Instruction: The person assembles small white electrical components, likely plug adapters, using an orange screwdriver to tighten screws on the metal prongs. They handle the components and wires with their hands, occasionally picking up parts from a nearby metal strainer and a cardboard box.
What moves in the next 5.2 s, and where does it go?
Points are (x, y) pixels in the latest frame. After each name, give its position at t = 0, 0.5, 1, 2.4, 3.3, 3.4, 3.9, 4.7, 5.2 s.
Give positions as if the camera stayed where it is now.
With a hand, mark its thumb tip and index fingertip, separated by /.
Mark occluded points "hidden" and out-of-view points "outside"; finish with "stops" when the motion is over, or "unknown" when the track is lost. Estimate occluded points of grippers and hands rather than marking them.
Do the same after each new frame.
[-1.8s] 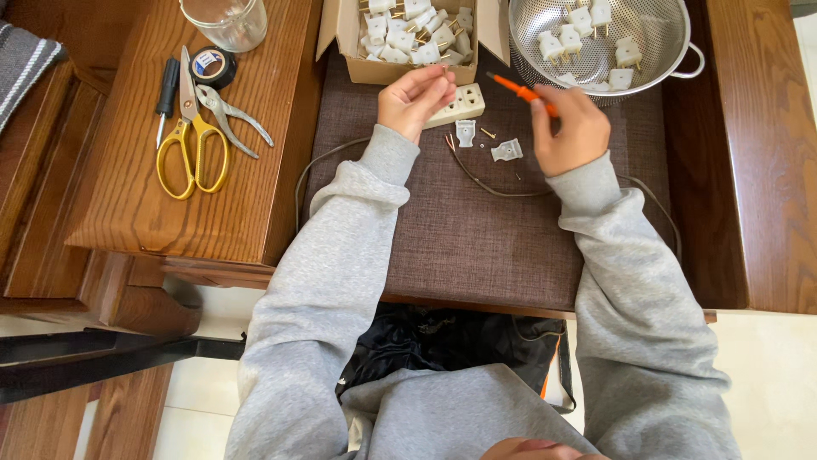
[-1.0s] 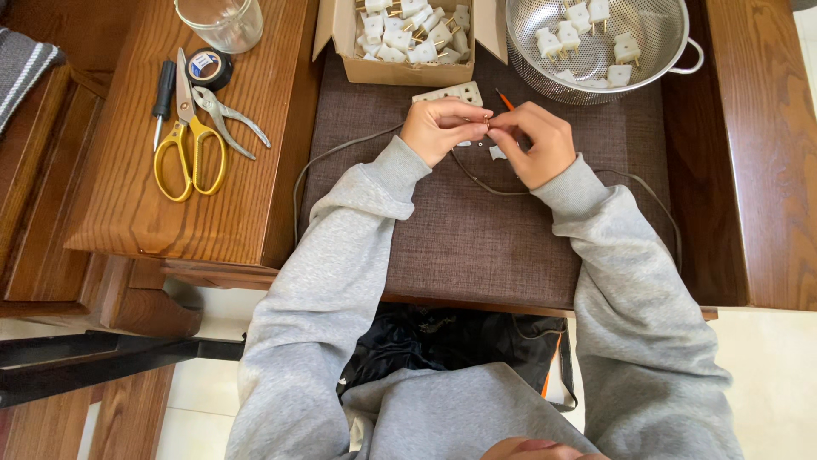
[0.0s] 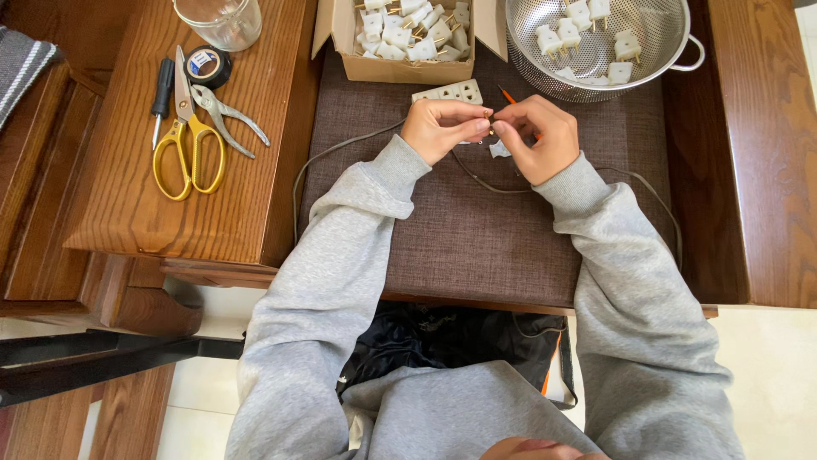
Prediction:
right hand: (499, 120)/(497, 115) (498, 123)/(494, 120) (498, 120)/(494, 119) (484, 125)/(485, 130) (487, 123)/(487, 122) stops

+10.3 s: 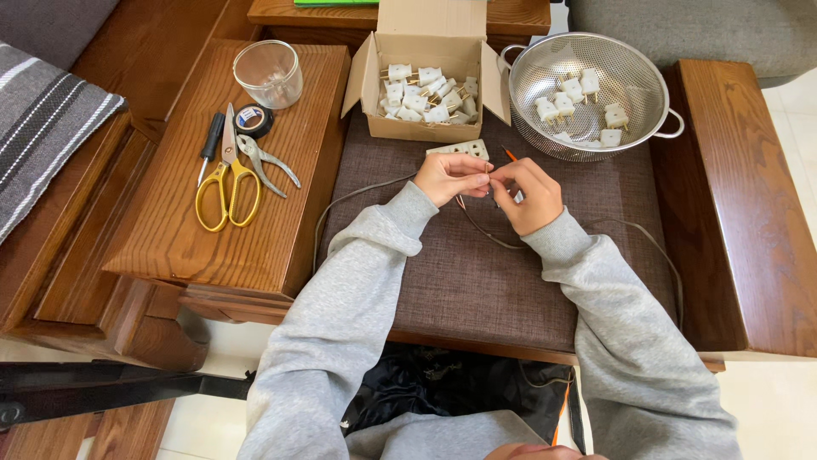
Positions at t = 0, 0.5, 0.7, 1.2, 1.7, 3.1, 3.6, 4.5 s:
brass plug pin: (488, 170) (488, 171) (489, 170) (489, 171) (488, 168) (464, 141) (471, 146) (476, 155)
grey power cord with stripped ends: (503, 243) (503, 243) (503, 243) (503, 243) (503, 243) (473, 207) (500, 177) (495, 183)
left hand: (489, 180)/(491, 166) (490, 178)/(491, 163) (489, 178)/(491, 163) (490, 181)/(491, 165) (490, 179)/(491, 164) (468, 148)/(466, 126) (474, 153)/(474, 132) (482, 161)/(483, 142)
right hand: (494, 178)/(492, 177) (494, 176)/(491, 173) (494, 175)/(494, 173) (496, 177)/(492, 175) (495, 174)/(491, 172) (472, 215)/(477, 204) (496, 174)/(493, 176) (493, 179)/(494, 165)

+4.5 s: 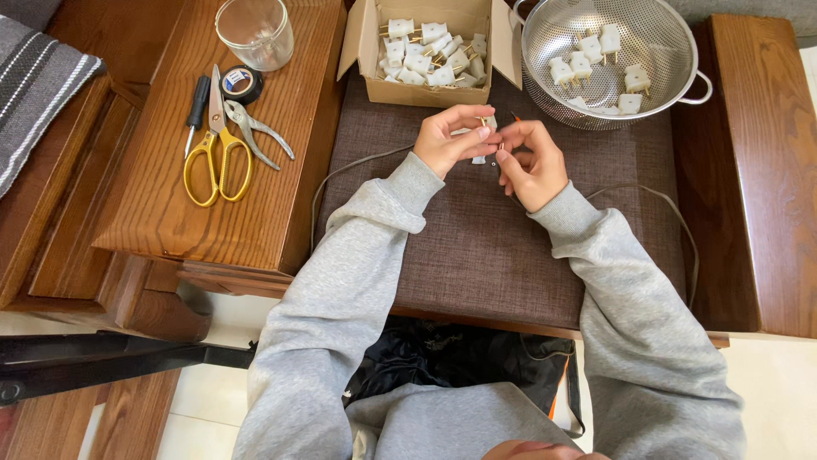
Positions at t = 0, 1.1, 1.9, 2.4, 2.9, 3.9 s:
brass plug pin: (484, 123) (486, 128) (486, 132) (486, 134) (488, 138) (484, 143)
grey power cord with stripped ends: (504, 155) (500, 203) (502, 205) (501, 207) (508, 204) (494, 207)
left hand: (491, 130)/(493, 108) (493, 135)/(496, 115) (492, 139)/(496, 119) (488, 139)/(495, 121) (494, 144)/(499, 127) (489, 150)/(495, 134)
right hand: (502, 151)/(504, 134) (519, 136)/(508, 141) (504, 146)/(501, 143) (496, 157)/(499, 147) (510, 144)/(506, 149) (501, 149)/(504, 155)

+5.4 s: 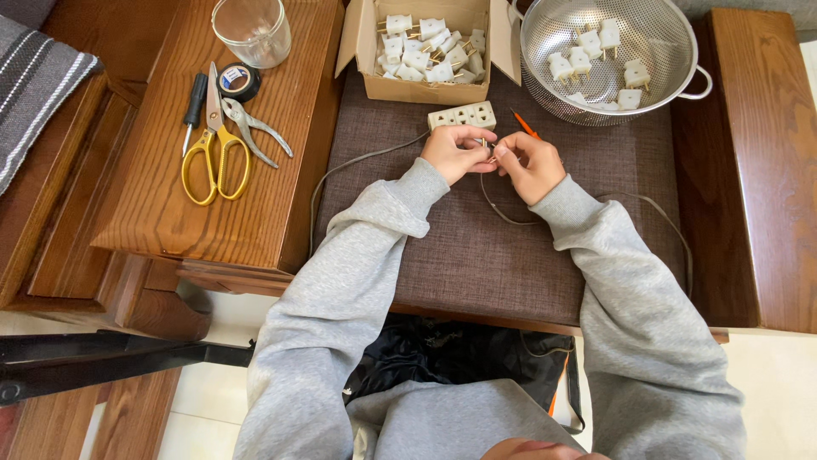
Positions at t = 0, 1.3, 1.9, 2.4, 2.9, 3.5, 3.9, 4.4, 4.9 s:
brass plug pin: (484, 143) (484, 120) (493, 130) (492, 130) (495, 129) (496, 130) (498, 135) (498, 136) (491, 124)
grey power cord with stripped ends: (493, 206) (515, 197) (516, 145) (517, 144) (516, 144) (635, 183) (635, 182) (636, 183) (503, 149)
left hand: (491, 155)/(496, 138) (492, 127)/(493, 108) (500, 139)/(503, 118) (499, 139)/(500, 121) (498, 137)/(500, 121) (499, 139)/(500, 123) (500, 140)/(502, 127) (501, 142)/(502, 130) (493, 129)/(496, 120)
right hand: (501, 147)/(497, 154) (519, 130)/(526, 130) (504, 140)/(504, 134) (506, 140)/(506, 136) (504, 141)/(506, 137) (504, 140)/(503, 139) (501, 143)/(502, 141) (499, 144)/(503, 144) (515, 135)/(506, 128)

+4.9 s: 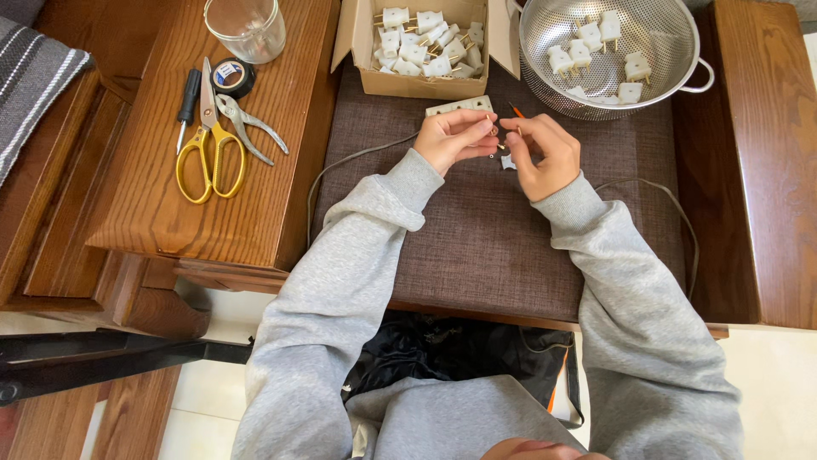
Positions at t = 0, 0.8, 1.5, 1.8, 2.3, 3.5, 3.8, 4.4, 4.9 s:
grey power cord with stripped ends: (502, 144) (500, 145) (501, 145) (501, 145) (502, 145) (503, 144) (503, 145) (508, 154) (517, 177)

